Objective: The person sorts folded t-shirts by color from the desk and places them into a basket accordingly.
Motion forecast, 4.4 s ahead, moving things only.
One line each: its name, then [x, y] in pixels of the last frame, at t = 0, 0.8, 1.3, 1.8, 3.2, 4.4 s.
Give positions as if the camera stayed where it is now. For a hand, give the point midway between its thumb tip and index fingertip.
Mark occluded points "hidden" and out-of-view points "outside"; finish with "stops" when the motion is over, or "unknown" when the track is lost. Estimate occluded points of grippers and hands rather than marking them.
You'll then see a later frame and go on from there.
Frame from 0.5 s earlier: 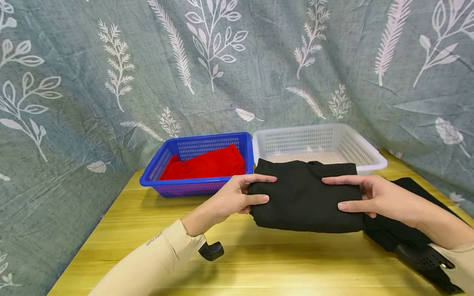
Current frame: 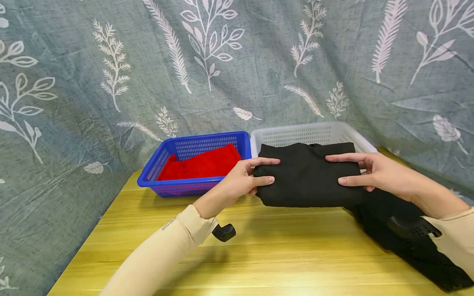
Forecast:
folded black t-shirt: [308, 175] [311, 154] [309, 146] [308, 144] [307, 160] [307, 160]
left hand: [281, 170] [288, 151] [288, 144] [287, 144] [288, 151] [305, 159]
right hand: [336, 167] [333, 145] [330, 138] [329, 135] [339, 137] [367, 147]

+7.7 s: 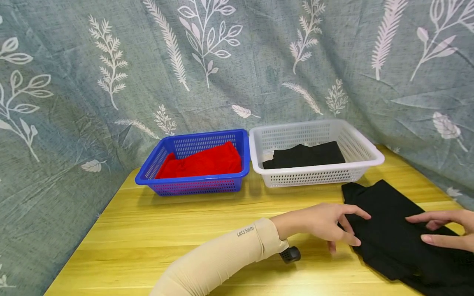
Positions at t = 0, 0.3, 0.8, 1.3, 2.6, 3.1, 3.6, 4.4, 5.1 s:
loosely folded black t-shirt: [406, 236] [389, 238] [366, 240] [344, 241] [344, 241] [344, 242] [345, 243] [345, 244] [344, 233]
left hand: [365, 228] [361, 235] [340, 240] [323, 245] [302, 214] [301, 216] [310, 225] [313, 233] [307, 216]
right hand: [411, 223] [399, 227] [375, 230] [347, 228] [389, 227] [389, 233] [373, 237] [370, 239] [370, 221]

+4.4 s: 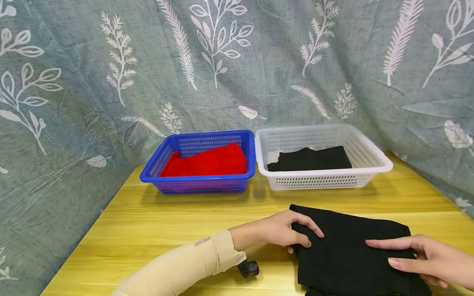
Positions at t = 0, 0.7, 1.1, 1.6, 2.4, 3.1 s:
loosely folded black t-shirt: [353, 251] [351, 239] [349, 228] [336, 210] [319, 175] [318, 154]
left hand: [320, 237] [315, 221] [310, 205] [303, 189] [291, 162] [290, 145]
right hand: [378, 246] [379, 228] [377, 214] [363, 194] [343, 163] [341, 143]

